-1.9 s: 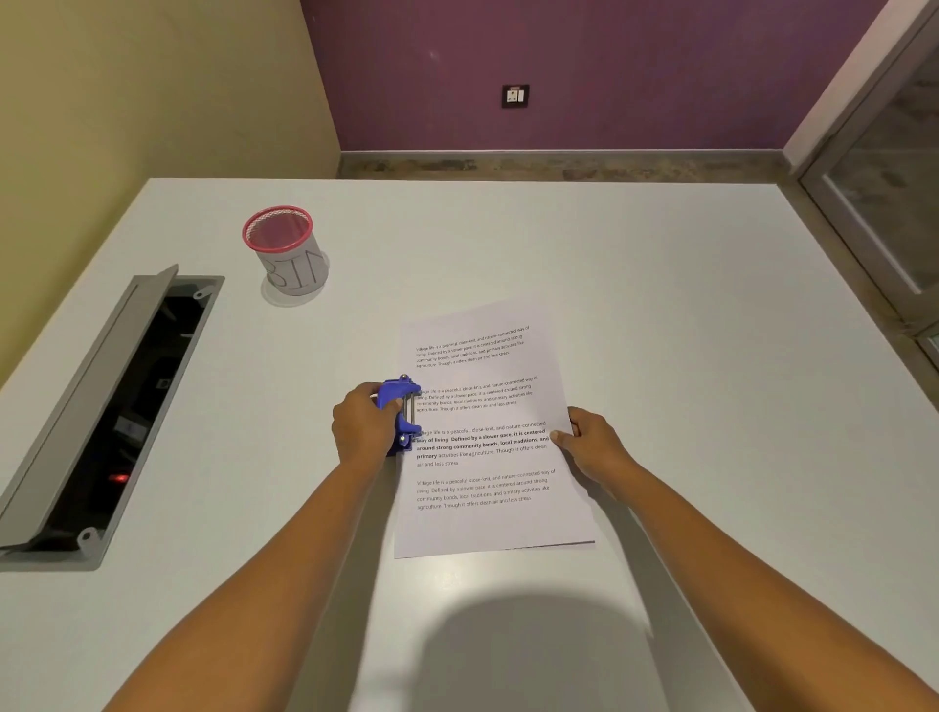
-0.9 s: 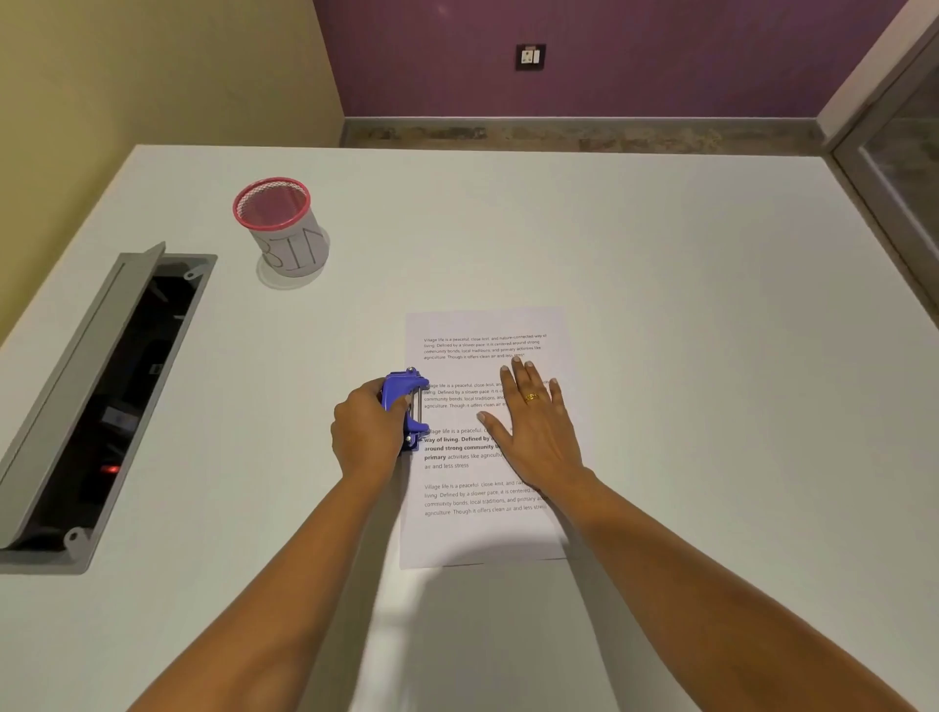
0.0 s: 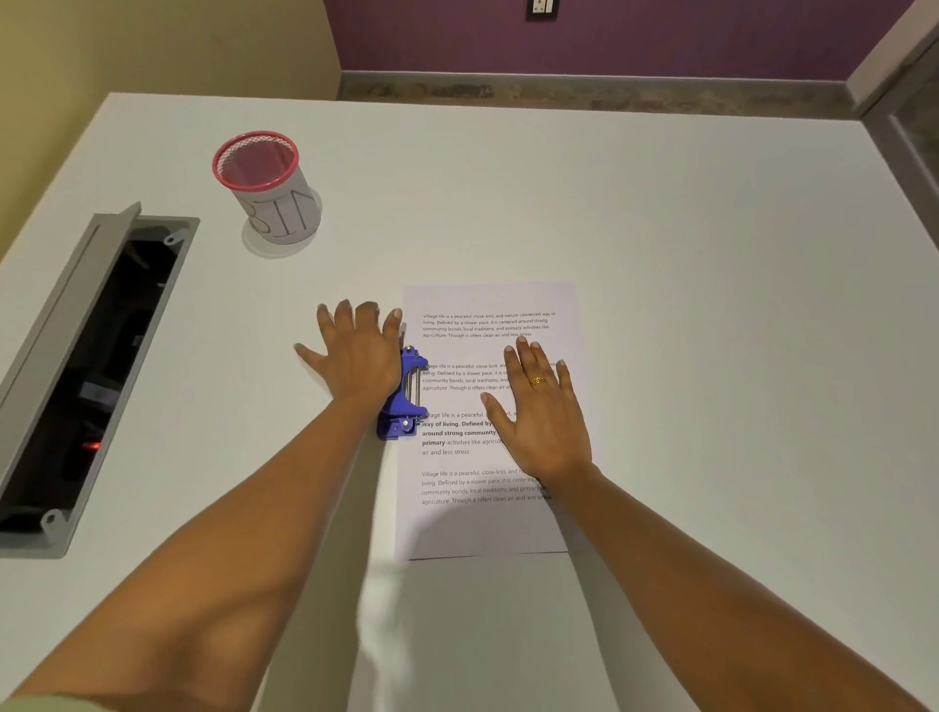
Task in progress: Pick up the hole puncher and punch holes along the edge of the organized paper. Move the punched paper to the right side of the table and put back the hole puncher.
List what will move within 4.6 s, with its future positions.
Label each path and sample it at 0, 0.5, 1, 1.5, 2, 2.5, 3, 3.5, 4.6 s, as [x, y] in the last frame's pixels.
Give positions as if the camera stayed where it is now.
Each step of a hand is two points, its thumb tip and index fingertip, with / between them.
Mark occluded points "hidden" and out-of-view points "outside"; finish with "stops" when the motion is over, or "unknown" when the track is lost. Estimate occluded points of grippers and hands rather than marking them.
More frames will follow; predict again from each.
blue hole puncher: [402, 392] [401, 392] [401, 392] [400, 392] [403, 388] [403, 389] [401, 385] [360, 386] [266, 385]
left hand: [389, 312]/[372, 307] [378, 321]/[372, 311] [375, 322]/[369, 310] [377, 323]/[370, 309] [384, 311]/[379, 319] [385, 308]/[382, 319] [386, 349]/[381, 377] [338, 344]/[334, 361] [425, 358]/[392, 355]

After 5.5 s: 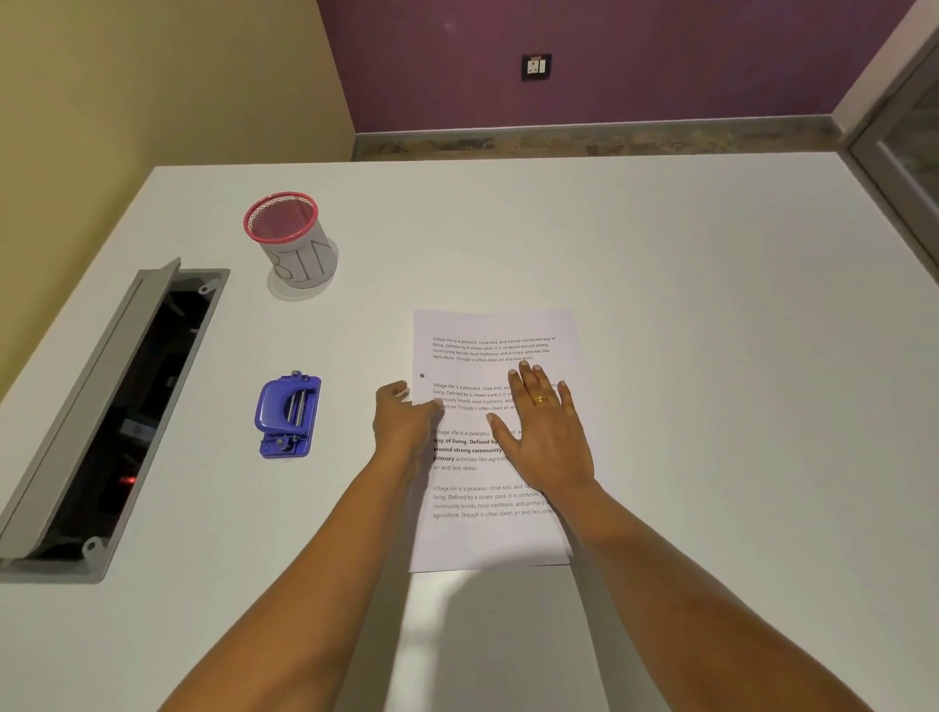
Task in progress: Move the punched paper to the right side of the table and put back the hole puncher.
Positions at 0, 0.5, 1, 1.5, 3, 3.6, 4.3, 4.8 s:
printed white paper sheets: [494, 432] [503, 416] [525, 368] [527, 421] [664, 332] [817, 242] stops
left hand: [437, 403]/[410, 386] [433, 399]/[439, 382] [407, 389]/[409, 370] [406, 479]/[408, 469] [585, 377]/[568, 371] [749, 273]/[746, 270] [752, 252]/[740, 255] [766, 310]/[747, 301]
right hand: [492, 413]/[514, 368] [574, 395]/[615, 367] [653, 388]/[649, 375] [634, 505]/[630, 488] [789, 392]/[774, 397] [918, 287]/[903, 290] [922, 270]/[909, 269] [922, 330]/outside

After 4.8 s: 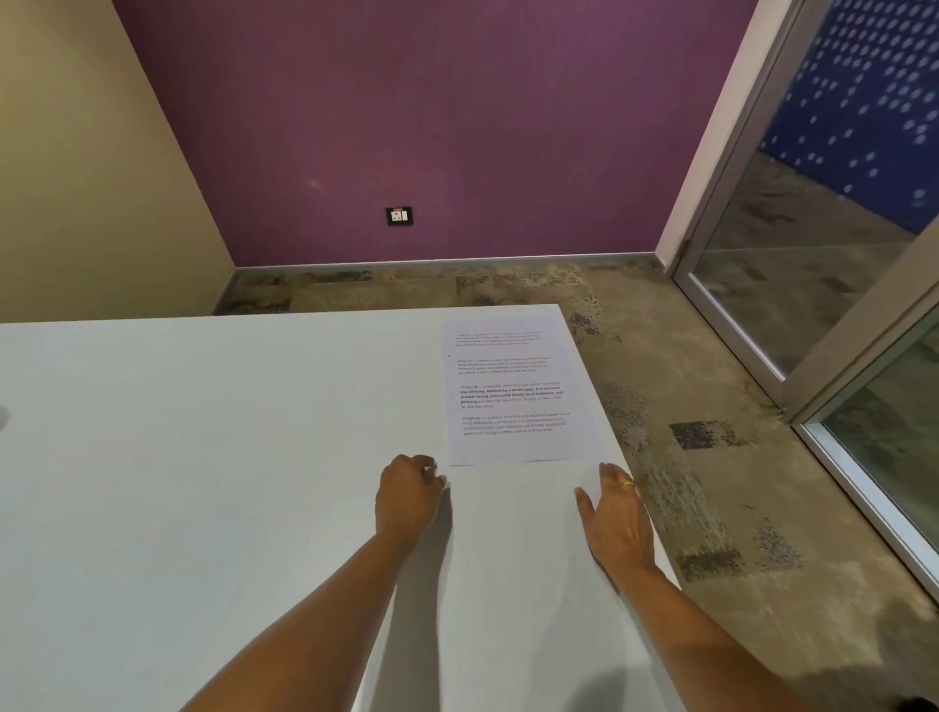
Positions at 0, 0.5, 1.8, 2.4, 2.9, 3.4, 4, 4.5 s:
left hand: [437, 470]/[431, 458] [326, 652]/[311, 634] outside outside outside outside outside outside
right hand: [580, 483]/[608, 458] [472, 636]/[503, 585] outside/[108, 674] [57, 700]/[120, 621] [55, 701]/[118, 622] [57, 700]/[121, 623] [62, 697]/[124, 621] outside

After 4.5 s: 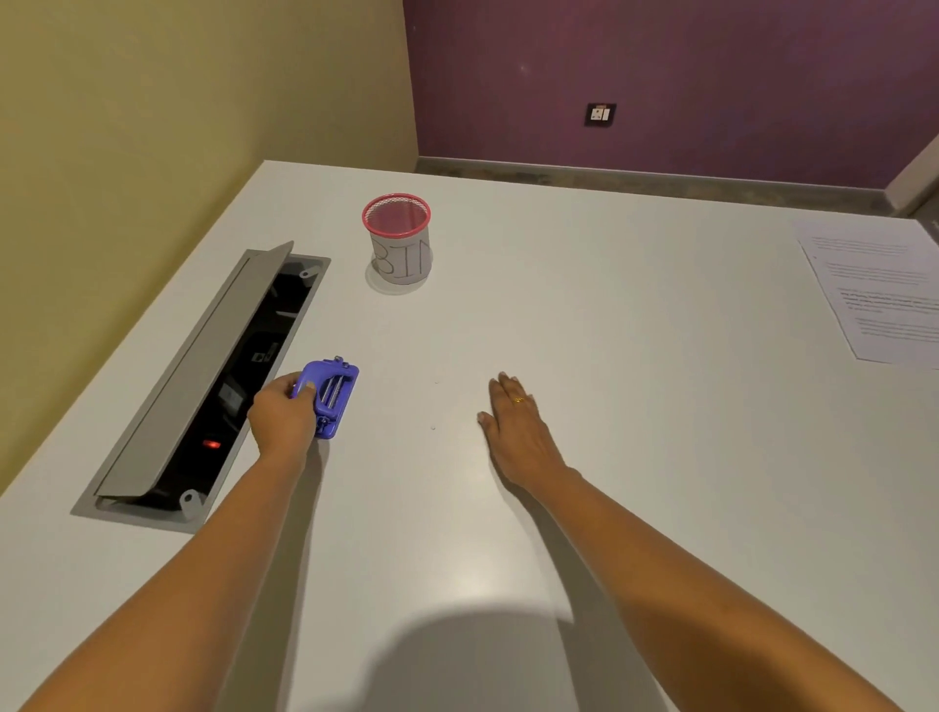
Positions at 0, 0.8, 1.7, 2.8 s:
left hand: [305, 385]/[311, 377] [392, 434]/[392, 403] [391, 436]/[393, 405] [414, 373]/[403, 345]
right hand: [486, 409]/[494, 376] [441, 465]/[424, 429] [452, 434]/[438, 443] [404, 199]/[409, 195]

